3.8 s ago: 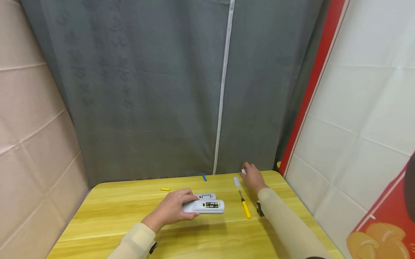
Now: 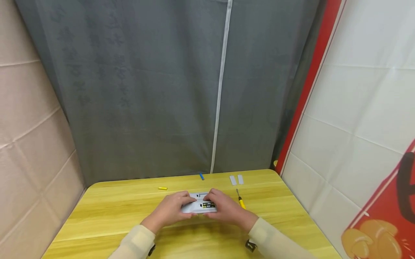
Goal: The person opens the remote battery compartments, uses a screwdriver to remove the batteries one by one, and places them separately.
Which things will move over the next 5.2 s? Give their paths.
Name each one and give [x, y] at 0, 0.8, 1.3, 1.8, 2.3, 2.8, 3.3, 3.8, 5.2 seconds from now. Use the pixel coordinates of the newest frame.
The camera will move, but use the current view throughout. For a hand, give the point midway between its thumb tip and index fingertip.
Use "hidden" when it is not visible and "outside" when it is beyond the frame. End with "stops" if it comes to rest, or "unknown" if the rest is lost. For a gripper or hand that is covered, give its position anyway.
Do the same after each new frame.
white remote control: [198, 207] [197, 213] [196, 216] stops
black and gold battery: [209, 204] [208, 209] [207, 212] stops
black and gold battery: [209, 206] [209, 212] [208, 215] stops
left hand: [196, 210] [194, 217] [192, 221] stops
right hand: [203, 210] [203, 216] [202, 220] [202, 221] [202, 221] [205, 219] [235, 198] [240, 202] [243, 200]

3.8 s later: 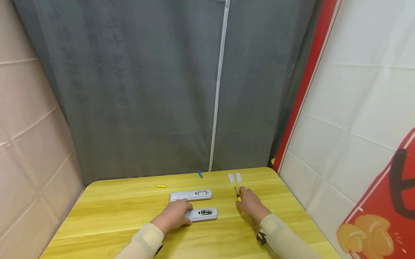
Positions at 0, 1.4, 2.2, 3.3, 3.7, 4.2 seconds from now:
yellow-handled screwdriver: [239, 199] [240, 197] [240, 197] [226, 207] [222, 207] hidden
right hand: [238, 200] [241, 197] [237, 198] [222, 214] [221, 211] unknown

